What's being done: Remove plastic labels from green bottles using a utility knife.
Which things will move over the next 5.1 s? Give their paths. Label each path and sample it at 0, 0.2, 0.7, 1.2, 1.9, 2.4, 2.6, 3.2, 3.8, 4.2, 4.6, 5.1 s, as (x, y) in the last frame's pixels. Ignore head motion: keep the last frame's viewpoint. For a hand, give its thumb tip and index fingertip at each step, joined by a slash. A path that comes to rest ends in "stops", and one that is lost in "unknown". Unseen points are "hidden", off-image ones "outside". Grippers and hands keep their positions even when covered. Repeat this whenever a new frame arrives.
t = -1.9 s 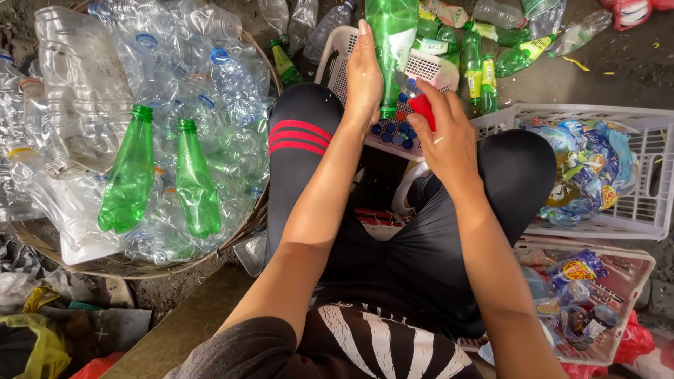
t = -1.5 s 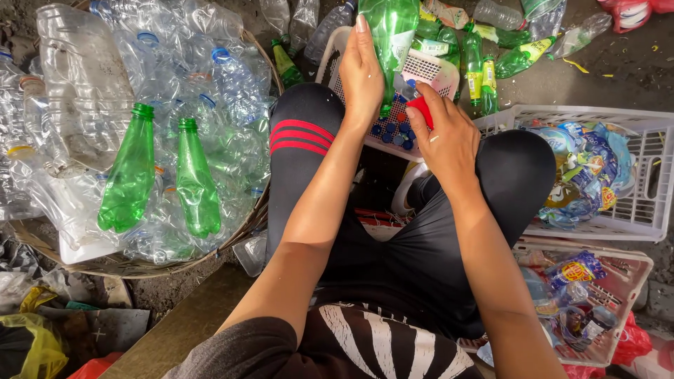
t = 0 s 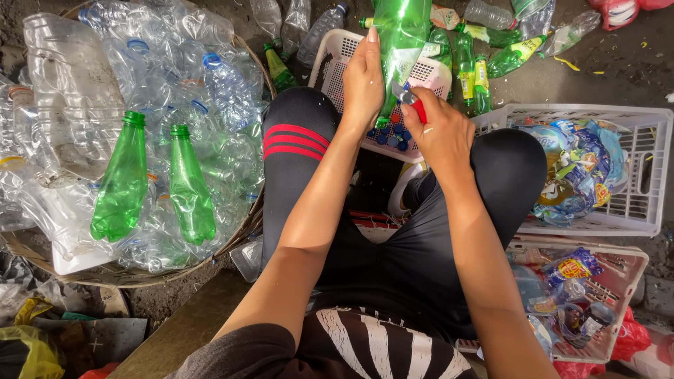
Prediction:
green plastic bottle: (401, 38) (402, 41) (392, 38) (390, 36) (394, 32) (395, 29) (395, 30) (389, 34) (387, 26) (387, 27) (399, 28) (376, 26)
red utility knife: (417, 107) (421, 105) (417, 109) (418, 107) (415, 99) (415, 96) (415, 96) (425, 76) (417, 95) (415, 95) (425, 86) (420, 100)
left hand: (370, 35)/(387, 36) (372, 43)/(385, 51) (364, 35)/(378, 43) (367, 38)/(372, 51) (374, 47)/(376, 51) (377, 47)/(378, 51) (379, 47)/(379, 50) (370, 47)/(373, 55) (389, 44)/(380, 45) (393, 48)/(377, 44) (400, 55)/(383, 48) (372, 38)/(372, 39)
right hand: (404, 106)/(414, 88) (406, 102)/(419, 97) (400, 107)/(420, 107) (402, 102)/(424, 104) (403, 93)/(420, 102) (405, 87)/(416, 96) (404, 86)/(415, 93) (434, 66)/(414, 96) (405, 86)/(418, 94) (404, 84)/(412, 93) (417, 69)/(410, 80) (412, 90)/(419, 78)

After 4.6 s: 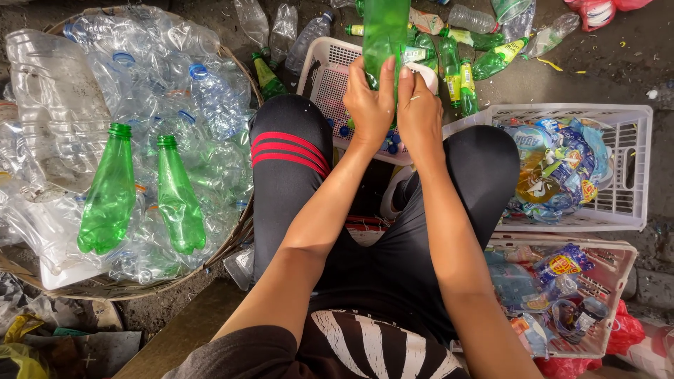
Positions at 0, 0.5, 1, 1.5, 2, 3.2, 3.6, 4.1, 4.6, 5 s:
green plastic bottle: (384, 34) (362, 33) (378, 39) (379, 39) (380, 38) (368, 36) (381, 43) (380, 42) (371, 37) (362, 35)
red utility knife: (413, 88) (408, 102) (409, 99) (405, 104) (409, 94) (406, 88) (421, 69) (413, 87) (417, 81) (403, 97)
left hand: (387, 59)/(370, 54) (358, 44)/(359, 46) (361, 43)/(371, 54) (364, 42)/(371, 53) (368, 44)/(371, 55) (350, 43)/(363, 56) (363, 49)/(372, 68) (364, 43)/(366, 60) (351, 39)/(375, 54) (340, 40)/(355, 48)
right hand: (403, 72)/(399, 83) (399, 92)/(406, 81) (393, 93)/(411, 100) (389, 95)/(405, 100) (393, 87)/(408, 93) (388, 84)/(413, 89) (403, 61)/(427, 73) (395, 80)/(417, 89) (408, 74)/(412, 85) (383, 93)/(408, 100)

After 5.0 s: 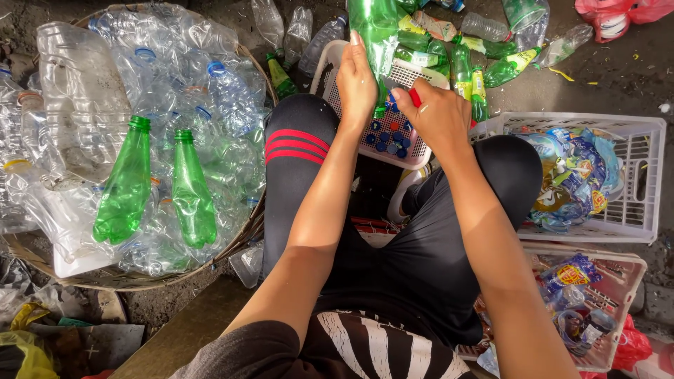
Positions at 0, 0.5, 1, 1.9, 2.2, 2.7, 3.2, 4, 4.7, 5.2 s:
green plastic bottle: (376, 34) (363, 30) (371, 34) (376, 34) (371, 32) (373, 32) (372, 30) (370, 29) (369, 30) (362, 29)
red utility knife: (414, 97) (412, 95) (411, 96) (409, 94) (407, 89) (413, 78) (412, 86) (414, 93) (411, 92) (406, 90)
right hand: (394, 92)/(419, 100) (392, 90)/(417, 99) (392, 89)/(416, 97) (390, 87)/(412, 96) (389, 82)/(409, 90) (401, 68)/(413, 84) (394, 78)/(413, 89) (397, 83)/(416, 97) (391, 86)/(413, 96) (388, 80)/(407, 93)

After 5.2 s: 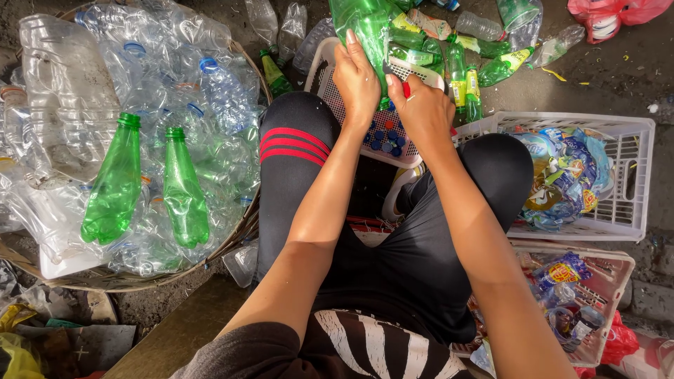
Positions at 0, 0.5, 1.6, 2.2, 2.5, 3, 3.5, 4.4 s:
green plastic bottle: (363, 27) (369, 34) (377, 36) (378, 32) (376, 32) (379, 34) (377, 31) (388, 33)
red utility knife: (405, 89) (436, 51) (416, 86) (413, 80) (413, 79) (417, 88) (418, 88) (449, 49)
left hand: (351, 36)/(361, 52) (353, 44)/(371, 52) (359, 40)/(374, 58) (362, 38)/(372, 56) (361, 36)/(372, 55) (360, 36)/(375, 51) (361, 37)/(373, 53) (367, 40)/(380, 51)
right hand: (389, 80)/(407, 93) (436, 49)/(431, 78) (398, 79)/(419, 89) (396, 73)/(418, 85) (404, 65)/(407, 82) (402, 77)/(420, 94) (402, 77)/(420, 92) (446, 48)/(444, 82)

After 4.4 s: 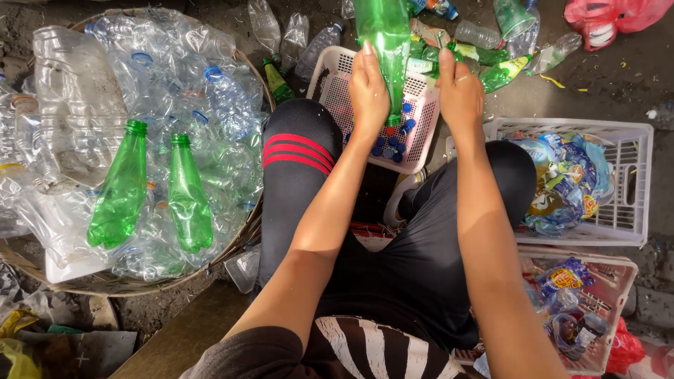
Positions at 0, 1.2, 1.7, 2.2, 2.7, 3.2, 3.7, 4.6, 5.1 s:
green plastic bottle: (386, 42) (396, 48) (393, 52) (406, 55) (420, 71) (414, 65) (415, 76) (412, 76) (404, 81)
red utility knife: (447, 57) (447, 81) (430, 88) (439, 81) (452, 97) (452, 82) (458, 76) (468, 77) (459, 77)
left hand: (366, 49)/(379, 59) (372, 45)/(402, 59) (374, 48)/(407, 64) (385, 51)/(412, 75) (396, 75)/(405, 89) (397, 57)/(400, 39) (409, 61)/(411, 52) (409, 63)/(403, 50) (393, 56)/(404, 52)
right hand: (444, 56)/(442, 89) (432, 72)/(444, 77) (404, 81)/(413, 85) (423, 66)/(434, 69) (432, 90)/(435, 49) (424, 68)/(437, 63) (444, 55)/(458, 71) (451, 54)/(448, 54) (445, 66)/(451, 68)

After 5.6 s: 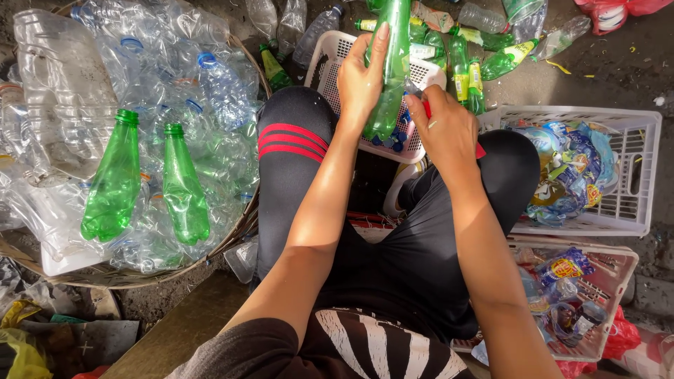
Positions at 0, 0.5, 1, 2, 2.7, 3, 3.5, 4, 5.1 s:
green plastic bottle: (391, 65) (392, 66) (388, 60) (388, 60) (388, 59) (399, 63) (389, 62) (391, 61) (403, 71)
red utility knife: (428, 108) (426, 108) (425, 106) (428, 97) (427, 97) (427, 92) (434, 91) (432, 97) (440, 98)
left hand: (382, 30)/(386, 40) (387, 35)/(388, 44) (377, 31)/(377, 41) (379, 33)/(377, 43) (382, 31)/(377, 41) (401, 40)/(391, 49) (379, 32)/(384, 43) (382, 31)/(386, 38) (379, 34)/(417, 44)
right hand: (408, 98)/(426, 98) (404, 98)/(425, 108) (404, 93)/(426, 105) (407, 76)/(424, 89) (404, 81)/(428, 95) (403, 79)/(430, 91) (448, 65)/(425, 57) (413, 78)/(413, 48) (424, 80)/(440, 52)

